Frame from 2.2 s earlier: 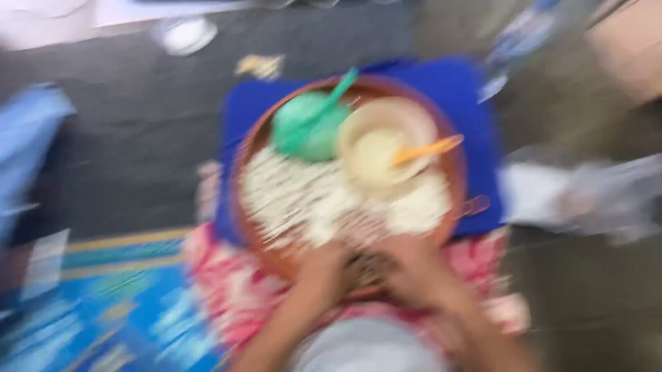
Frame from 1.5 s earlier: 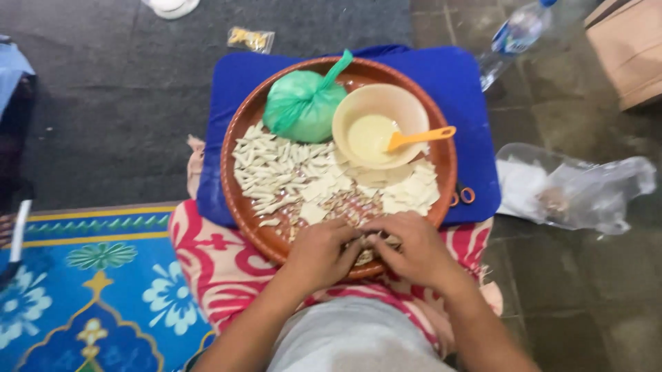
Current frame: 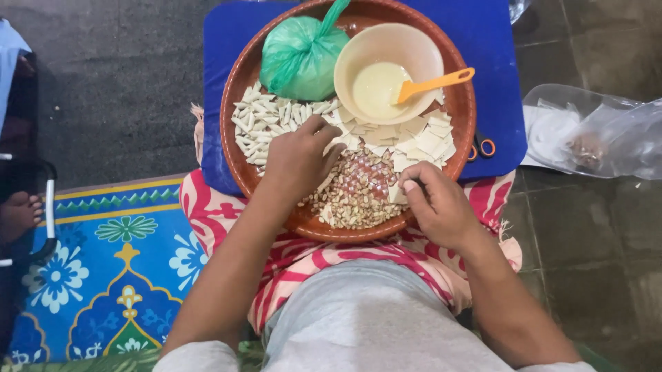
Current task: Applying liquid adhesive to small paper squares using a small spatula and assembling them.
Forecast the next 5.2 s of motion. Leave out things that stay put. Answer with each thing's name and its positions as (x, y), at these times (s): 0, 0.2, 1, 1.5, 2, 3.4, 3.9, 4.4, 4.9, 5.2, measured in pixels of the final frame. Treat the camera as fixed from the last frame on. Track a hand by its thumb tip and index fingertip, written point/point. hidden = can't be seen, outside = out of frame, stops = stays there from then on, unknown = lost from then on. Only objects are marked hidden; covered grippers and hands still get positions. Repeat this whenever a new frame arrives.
small cream paper square: hidden hidden hidden (393, 161) (395, 168) (384, 171) (383, 173) (387, 166) (387, 161) (384, 160)
left hand: (340, 148)/(337, 135) (353, 148)/(354, 139) (369, 144)/(359, 141) (379, 165)/(380, 163) (386, 167)/(389, 164) (379, 169)/(378, 163) stops
right hand: (408, 184)/(400, 186) (423, 178)/(413, 179) (420, 177)/(417, 174) (415, 170)/(410, 165) (407, 172)/(401, 166) (394, 180)/(393, 171) (396, 179)/(393, 171) (396, 173)/(396, 165) (391, 172)/(389, 166) (389, 175)/(389, 170)

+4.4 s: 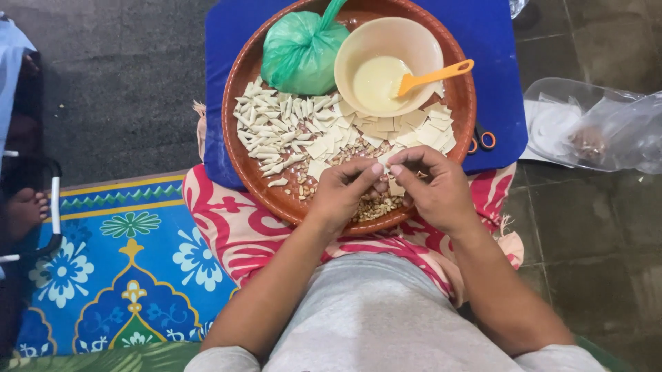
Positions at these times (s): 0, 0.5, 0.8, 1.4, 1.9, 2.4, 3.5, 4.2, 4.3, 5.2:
orange-handled brush spatula: (431, 77) (431, 77) (431, 77) (431, 77) (431, 77) (431, 77) (443, 65) (428, 73) (428, 74) (442, 77)
small cream paper square: (386, 161) (385, 156) (383, 155) (380, 155) (375, 151) (362, 122) (384, 56) (387, 56) (385, 56) (383, 60)
left hand: (381, 168)/(383, 164) (384, 166)/(382, 164) (382, 163)/(381, 162) (380, 166)/(377, 161) (369, 155)/(367, 154) (356, 129)/(353, 127) (376, 60)/(373, 65) (380, 63)/(374, 70) (379, 61)/(374, 68) (373, 62)/(369, 68)
right hand: (394, 168)/(394, 160) (390, 167)/(388, 160) (387, 170)/(387, 164) (386, 166)/(386, 159) (401, 162)/(407, 140) (443, 81)/(450, 73) (455, 85)/(455, 69) (441, 92)/(442, 76) (439, 93)/(441, 80) (454, 87)/(454, 76)

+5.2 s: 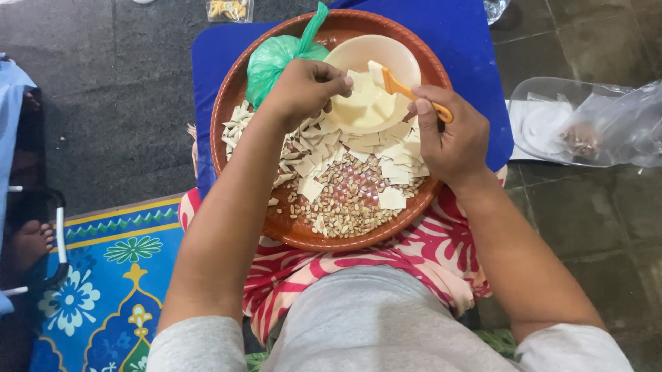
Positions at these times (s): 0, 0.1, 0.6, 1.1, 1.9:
orange-handled brush spatula: (409, 94) (409, 91) (405, 84) (404, 97) (393, 97)
left hand: (348, 84)/(346, 90) (349, 85)/(347, 89) (358, 84)/(357, 86) (351, 76)/(350, 76) (351, 85)/(348, 85)
right hand: (420, 102)/(419, 92) (420, 100)/(420, 90) (418, 95)/(417, 86) (412, 107)/(414, 97) (406, 108)/(406, 98)

